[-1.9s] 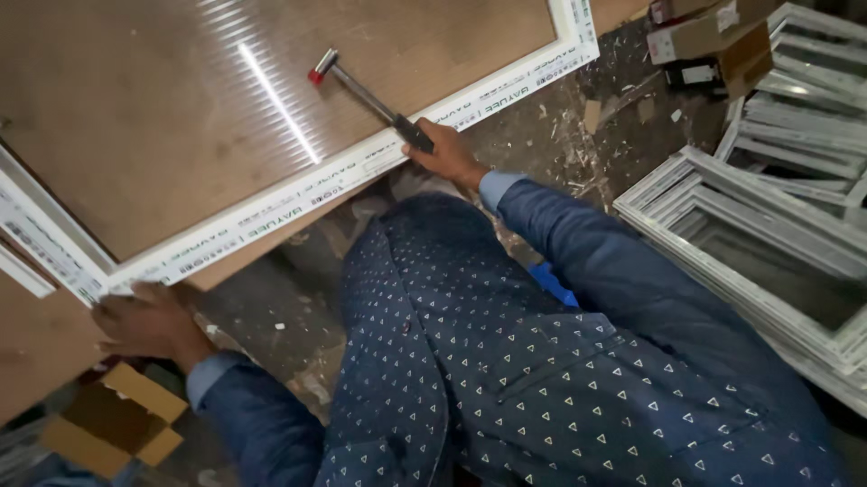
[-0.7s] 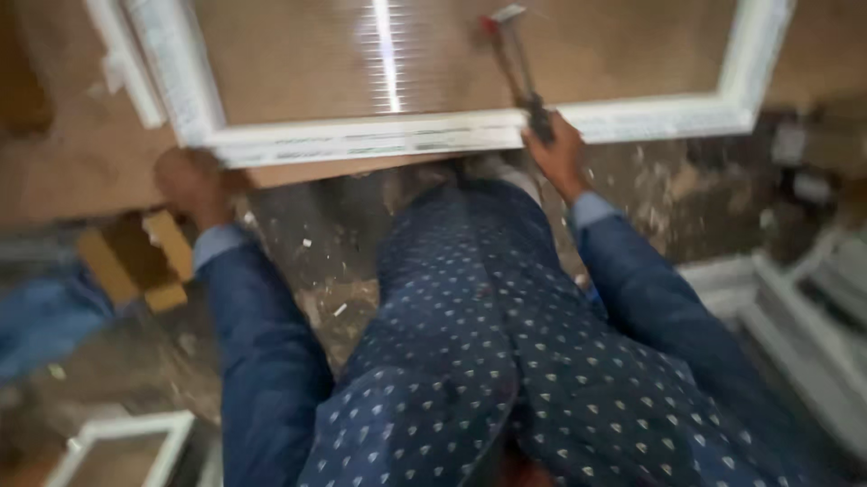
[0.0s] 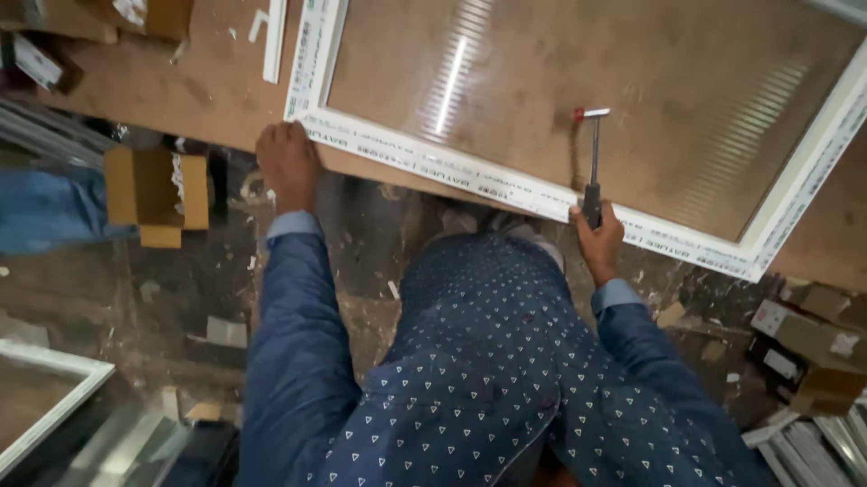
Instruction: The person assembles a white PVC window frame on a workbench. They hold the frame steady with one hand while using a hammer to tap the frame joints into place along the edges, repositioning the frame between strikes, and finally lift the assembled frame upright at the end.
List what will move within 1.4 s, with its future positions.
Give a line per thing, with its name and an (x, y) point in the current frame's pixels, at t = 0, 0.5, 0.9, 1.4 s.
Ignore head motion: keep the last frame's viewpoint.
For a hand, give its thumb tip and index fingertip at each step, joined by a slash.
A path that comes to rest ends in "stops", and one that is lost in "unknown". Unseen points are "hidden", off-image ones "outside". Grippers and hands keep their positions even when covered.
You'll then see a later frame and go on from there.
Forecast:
white PVC window frame with ribbed pane: (576, 88) (583, 86) (576, 110) (576, 110)
left hand: (308, 141)/(301, 135) (310, 121)/(299, 116) (319, 147)/(310, 140) (343, 162)/(325, 141)

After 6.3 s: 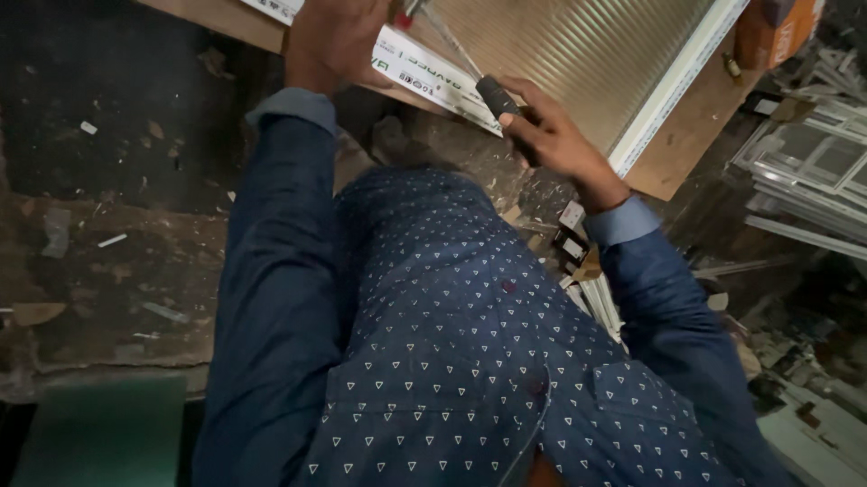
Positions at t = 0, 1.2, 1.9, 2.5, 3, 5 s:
small hammer with red tip and black grip: (463, 57) (442, 84) (429, 48) (423, 59) (425, 62) (371, 33)
left hand: (386, 81)/outside (362, 76)/(366, 79) (319, 61)/outside (322, 77)/(302, 12) (324, 73)/(303, 11) (286, 42)/outside
right hand: (501, 120)/(495, 80) (483, 107)/(466, 88) (457, 99)/(454, 58) (446, 117)/(448, 72) (426, 119)/(429, 74) (377, 93)/(385, 38)

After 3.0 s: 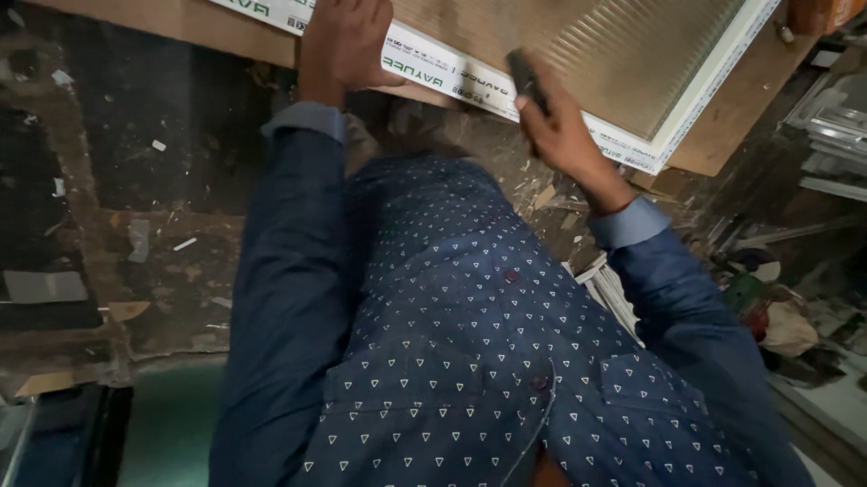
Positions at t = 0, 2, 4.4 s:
small hammer with red tip and black grip: (512, 51) (459, 27) (424, 58)
left hand: (395, 70)/(377, 9) (358, 43)/outside outside
right hand: (514, 112)/(513, 64) (466, 91)/(471, 31) (467, 125)/(454, 82)

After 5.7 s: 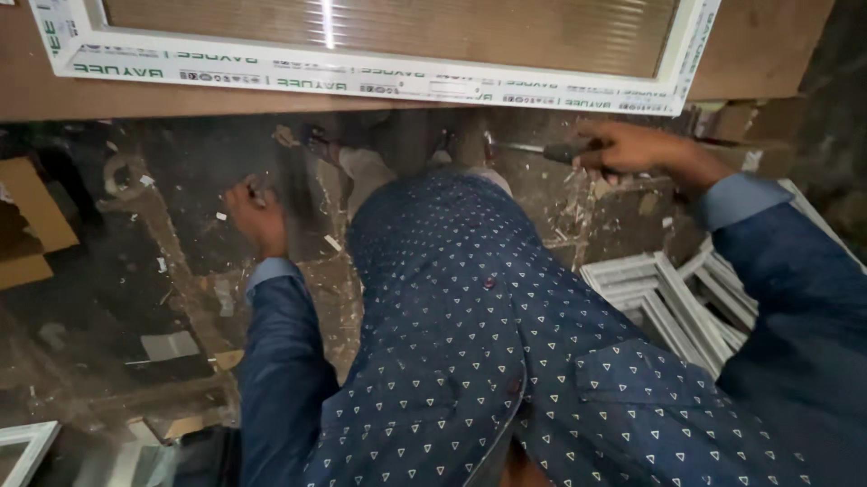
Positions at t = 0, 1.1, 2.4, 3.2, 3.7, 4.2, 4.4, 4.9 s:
white PVC window frame with ribbed pane: (393, 14) (393, 14) (393, 14) outside outside outside outside (479, 34)
small hammer with red tip and black grip: (539, 150) (618, 124) outside outside (468, 102) stops
left hand: (269, 188)/(250, 175) (395, 132)/(400, 124) outside outside/(5, 13) (134, 65)/(73, 78) (219, 147)/(180, 164) (251, 178)/(226, 187) (302, 262)/(273, 272)
right hand: (577, 163)/(569, 146) (579, 144)/(580, 109) (428, 0)/outside (431, 14)/outside (466, 122)/(475, 101) (496, 105)/(472, 130) (526, 113)/(498, 117) (543, 154)/(511, 156)

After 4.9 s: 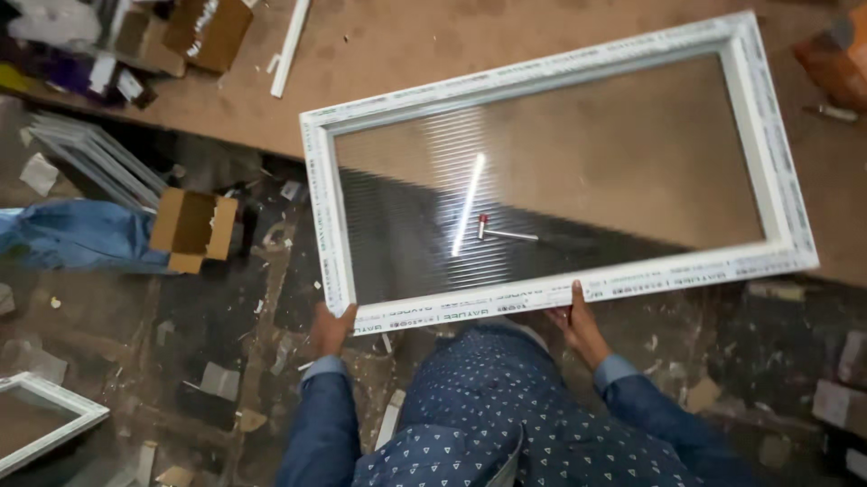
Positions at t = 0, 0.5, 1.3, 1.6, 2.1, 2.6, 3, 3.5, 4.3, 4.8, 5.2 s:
white PVC window frame with ribbed pane: (542, 183) (466, 223) (439, 174) (434, 158) (434, 151) (455, 165) (468, 153) (493, 151) (524, 150) (507, 157) (505, 159)
left hand: (356, 304)/(333, 306) (349, 414)/(343, 422) (482, 369)/(492, 373) (439, 346)/(431, 355) (334, 319)/(319, 329) (389, 361)/(370, 372) (464, 355)/(451, 367) (535, 345)/(534, 349) (438, 231)/(436, 212) (450, 259)/(444, 240) (473, 258)/(464, 242)
right hand: (578, 274)/(552, 276) (531, 291)/(520, 309) (496, 357)/(493, 372) (518, 341)/(509, 346) (527, 337)/(524, 343) (586, 329)/(585, 336) (662, 246)/(665, 257) (590, 319)/(567, 326) (593, 321)/(602, 324) (620, 326)/(625, 336) (660, 275)/(680, 276)

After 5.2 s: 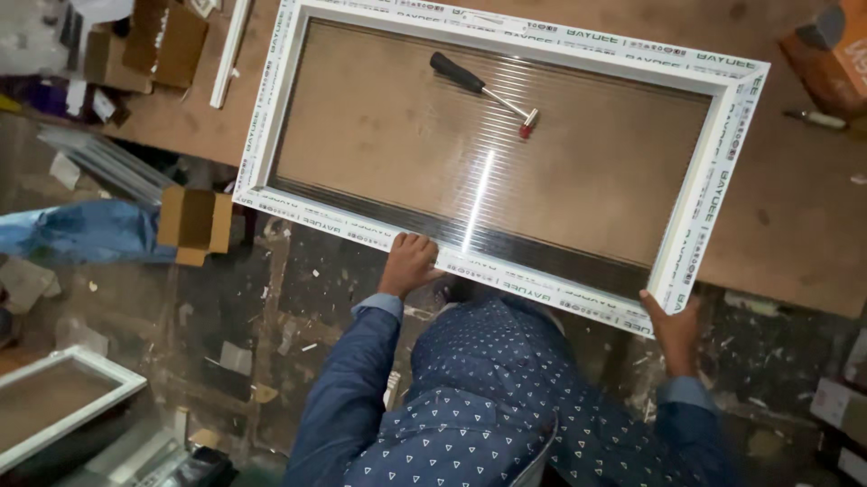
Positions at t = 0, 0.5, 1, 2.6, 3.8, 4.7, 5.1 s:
white PVC window frame with ribbed pane: (488, 156) (479, 120) (464, 104) (478, 117) stops
long white PVC bead strip: (234, 41) (234, 41) (234, 41) outside outside (420, 98) (439, 147)
left hand: (444, 270)/(433, 254) (458, 233)/(442, 216) (454, 230)/(434, 200) (247, 96)/(236, 86) (410, 144)/(413, 139) (460, 207)/(451, 199) (420, 210)/(428, 221)
right hand: (641, 290)/(665, 290) (647, 233)/(683, 232) (656, 218)/(708, 208) (413, 206)/(425, 190) (422, 122)/(426, 130) (525, 142)/(542, 160) (604, 194)/(626, 191)

